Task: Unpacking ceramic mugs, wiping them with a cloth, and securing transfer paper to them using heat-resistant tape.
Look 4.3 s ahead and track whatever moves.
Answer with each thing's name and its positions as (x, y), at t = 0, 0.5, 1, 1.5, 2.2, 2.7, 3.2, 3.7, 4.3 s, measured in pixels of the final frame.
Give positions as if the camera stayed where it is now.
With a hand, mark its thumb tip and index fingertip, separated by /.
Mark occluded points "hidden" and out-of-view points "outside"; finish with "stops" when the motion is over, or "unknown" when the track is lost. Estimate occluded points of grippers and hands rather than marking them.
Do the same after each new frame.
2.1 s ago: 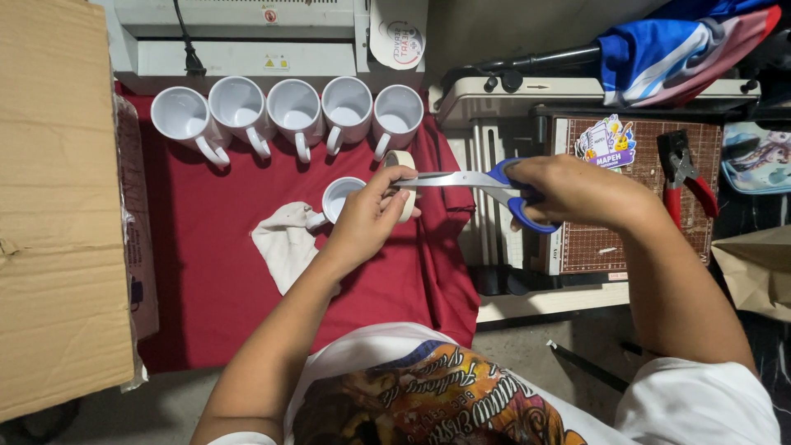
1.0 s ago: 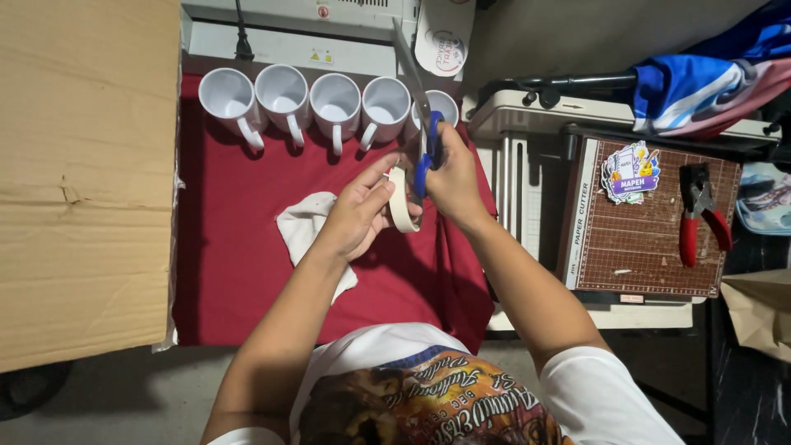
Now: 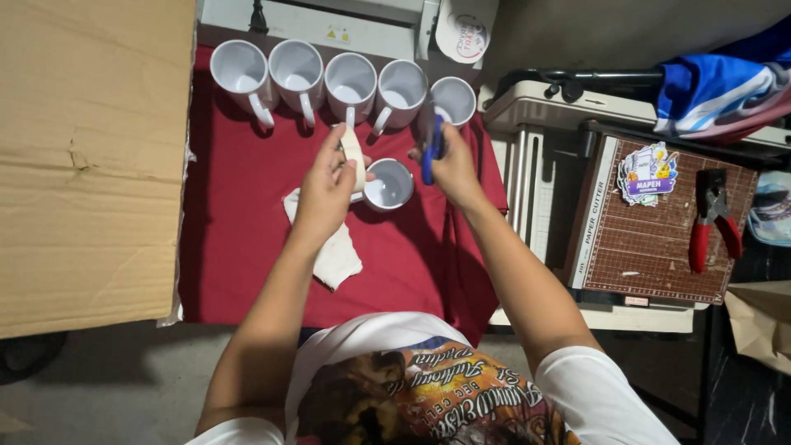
blue-handled scissors: (431, 129) (400, 133) (408, 132) (463, 128) (461, 117) (514, 176) (512, 180) (506, 175) (487, 172)
roll of cream tape: (352, 158) (345, 161) (363, 162) (412, 157) (415, 185) (404, 179) (399, 172) (401, 175) (415, 182)
left hand: (354, 165)/(342, 125) (350, 170)/(346, 140) (368, 178)/(356, 136) (425, 175)/(417, 127) (417, 173)/(424, 166) (395, 161)/(405, 159) (395, 165)/(400, 155) (398, 168)/(402, 151) (417, 175)/(423, 154)
right hand: (410, 151)/(426, 140) (406, 165)/(410, 148) (418, 168)/(422, 148) (436, 166)/(449, 143) (452, 160)/(457, 130) (536, 219)/(549, 191) (525, 227)/(538, 191) (513, 227)/(532, 186) (528, 206)/(518, 169)

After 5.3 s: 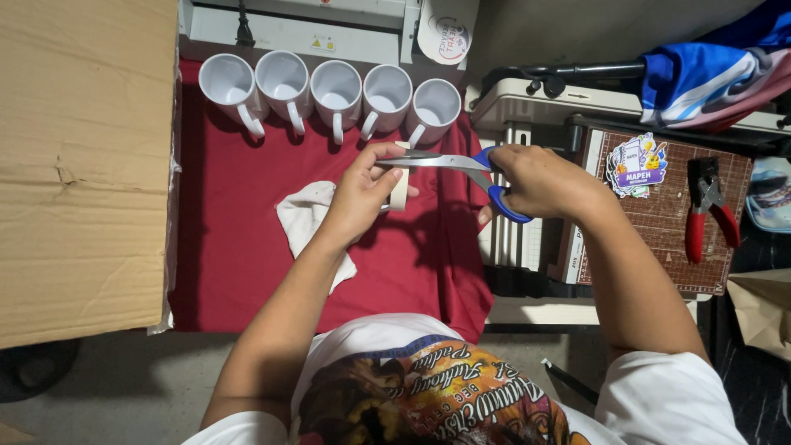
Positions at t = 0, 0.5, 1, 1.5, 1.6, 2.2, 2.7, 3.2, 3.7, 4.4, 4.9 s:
blue-handled scissors: (465, 164) (465, 164) (479, 155) (411, 106) (402, 103) (392, 128) (372, 144) (524, 145) (627, 210) (606, 194) (600, 188)
roll of cream tape: (398, 178) (397, 177) (394, 178) (386, 190) (384, 190) (348, 176) (349, 179) (412, 160) (506, 201) (500, 212) (500, 212)
printed transfer paper strip: (446, 32) (446, 32) (446, 32) (446, 32) (446, 32) (446, 32) (446, 32) (446, 32) (446, 32) (446, 32) (436, 8)
left hand: (399, 171)/(404, 152) (398, 170)/(403, 152) (392, 173)/(397, 152) (381, 178)/(381, 146) (377, 179)/(378, 146) (342, 180)/(327, 144) (346, 182)/(332, 144) (420, 189)/(433, 156) (513, 230)/(535, 218) (456, 149)/(456, 141) (431, 74)/(429, 40)
right hand: (485, 209)/(496, 169) (496, 197)/(499, 170) (491, 210)/(506, 161) (387, 153)/(396, 132) (379, 149)/(390, 131) (396, 159)/(403, 145) (397, 167)/(397, 154) (504, 163)/(523, 161) (608, 228)/(630, 229) (583, 221)/(610, 218) (587, 223)/(612, 205)

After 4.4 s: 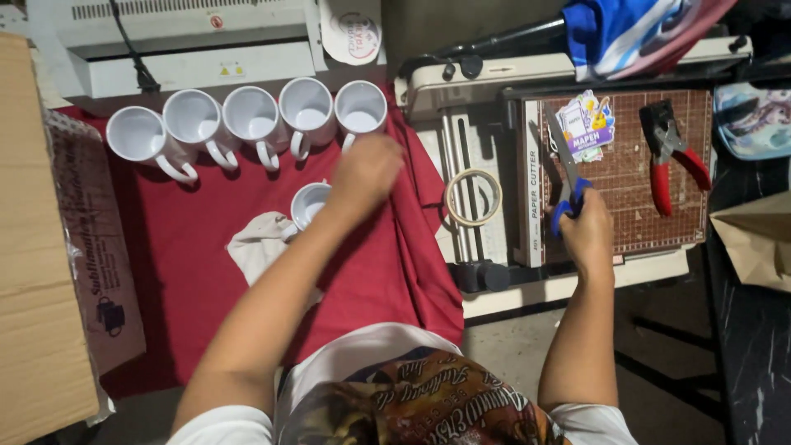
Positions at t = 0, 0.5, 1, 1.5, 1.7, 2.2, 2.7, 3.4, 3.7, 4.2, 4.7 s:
blue-handled scissors: (570, 176) (562, 171) (554, 170) (537, 192) stops
white ceramic mug: (313, 205) (313, 205) (313, 205) (313, 205) (313, 205) (317, 211) (321, 217) (301, 221) (303, 222) (301, 218) (307, 222)
printed transfer paper strip: (351, 31) (357, 17) (353, 8) (310, 126) (293, 170) (317, 204) (413, 201) (344, 214) (332, 210) (308, 221) (297, 241)
left hand: (398, 163)/(396, 156) (370, 83)/(359, 50) (349, 61)/(350, 54) (284, 120)/(277, 114) (280, 172)/(266, 163) (300, 230)/(273, 204) (305, 234)/(292, 228) (286, 236)/(277, 214) (281, 240)/(272, 209) (273, 239)/(269, 211) (286, 248)/(267, 225)
right hand: (550, 207)/(577, 200) (555, 209)/(577, 186) (552, 209)/(570, 186) (423, 195)/(426, 170) (330, 220)/(331, 193) (401, 194)/(391, 179) (466, 192)/(468, 182) (399, 190)/(398, 184) (380, 182)/(385, 166) (345, 203)/(351, 184) (304, 252)/(319, 184)

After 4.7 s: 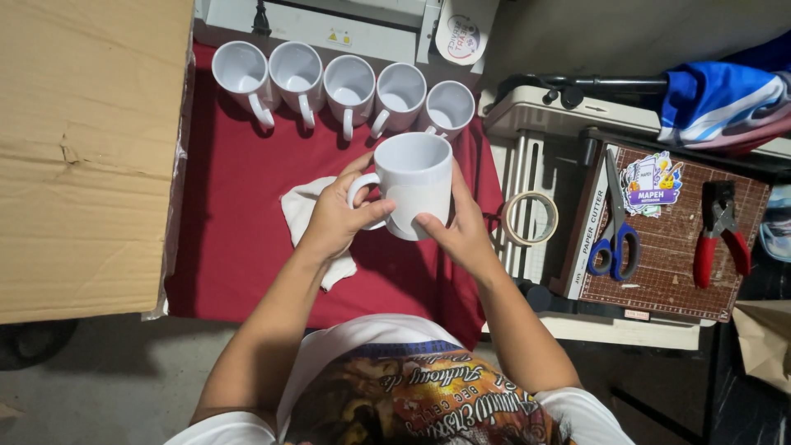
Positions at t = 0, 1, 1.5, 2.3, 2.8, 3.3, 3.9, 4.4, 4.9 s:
white ceramic mug: (413, 185) (400, 193) (392, 193) (394, 191) (411, 167) (425, 178) (451, 201) (498, 238) (506, 253)
printed transfer paper strip: (417, 201) (403, 201) (395, 202) (397, 197) (413, 180) (421, 205) (436, 233) (482, 232) (486, 243)
left hand: (390, 205)/(373, 177) (359, 190)/(384, 173) (347, 187)/(382, 173) (351, 179)/(390, 166) (381, 175)/(375, 150) (397, 199)/(385, 155) (420, 228)/(416, 176) (474, 289)/(470, 232) (469, 284)/(477, 258)
right hand: (417, 214)/(445, 151) (417, 228)/(441, 157) (416, 226)/(436, 162) (427, 220)/(438, 162) (415, 203)/(444, 151) (430, 215)/(445, 153) (465, 247)/(458, 174) (521, 240)/(479, 198) (521, 241)/(503, 204)

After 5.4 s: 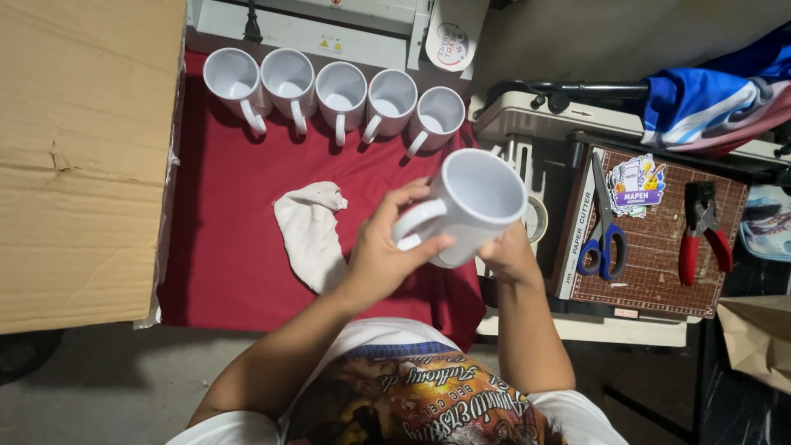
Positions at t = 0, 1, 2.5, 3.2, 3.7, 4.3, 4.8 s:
white ceramic mug: (470, 208) (453, 201) (447, 193) (437, 196) (429, 197) (425, 198) (417, 190)
printed transfer paper strip: (462, 241) (453, 221) (442, 207) (427, 220) (423, 221) (420, 220) (418, 211)
left hand: (449, 243)/(427, 189) (431, 221)/(417, 177) (423, 233)/(410, 181) (408, 223)/(414, 181) (407, 228)/(397, 168) (408, 225)/(396, 168) (407, 215)/(387, 164)
right hand: (482, 252)/(479, 172) (481, 221)/(455, 177) (462, 215)/(440, 181) (446, 229)/(435, 185) (456, 250)/(486, 153) (477, 163)/(464, 164) (509, 154)/(499, 151)

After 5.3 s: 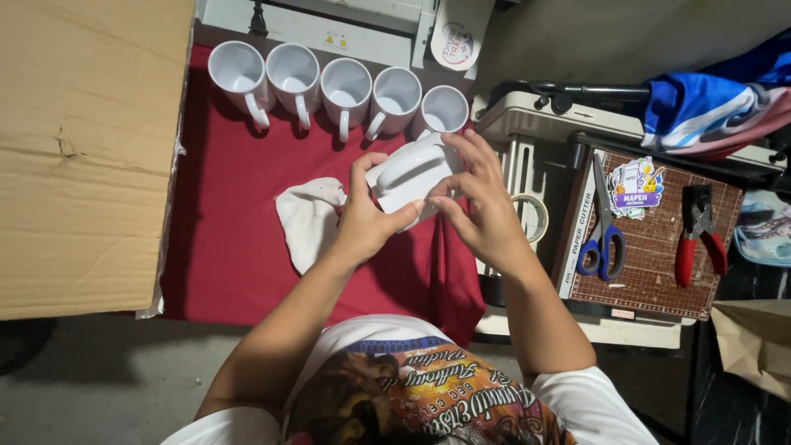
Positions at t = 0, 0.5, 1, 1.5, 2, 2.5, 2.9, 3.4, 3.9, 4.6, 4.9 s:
white ceramic mug: (414, 180) (414, 179) (418, 177) (409, 183) (424, 208) (423, 207) (418, 192) (401, 186) (397, 183) (408, 175) (414, 184)
printed transfer paper strip: (412, 198) (412, 198) (422, 195) (400, 204) (416, 242) (415, 238) (413, 213) (405, 201) (398, 198) (392, 205) (399, 214)
left hand: (419, 206)/(384, 159) (420, 209)/(386, 160) (421, 208)/(383, 156) (367, 189)/(403, 164) (419, 258)/(426, 192) (397, 228)/(439, 185) (374, 188)/(375, 181) (399, 209)/(388, 171) (411, 212)/(384, 160) (422, 219)/(369, 147) (424, 233)/(384, 149)
right hand: (433, 202)/(438, 195) (431, 197)/(440, 188) (429, 190)/(449, 161) (521, 175)/(522, 128) (462, 256)/(426, 138) (458, 241)/(407, 140) (444, 221)/(410, 168) (440, 191)/(428, 140) (428, 200)/(443, 135) (420, 210)/(422, 197) (448, 204)/(435, 193)

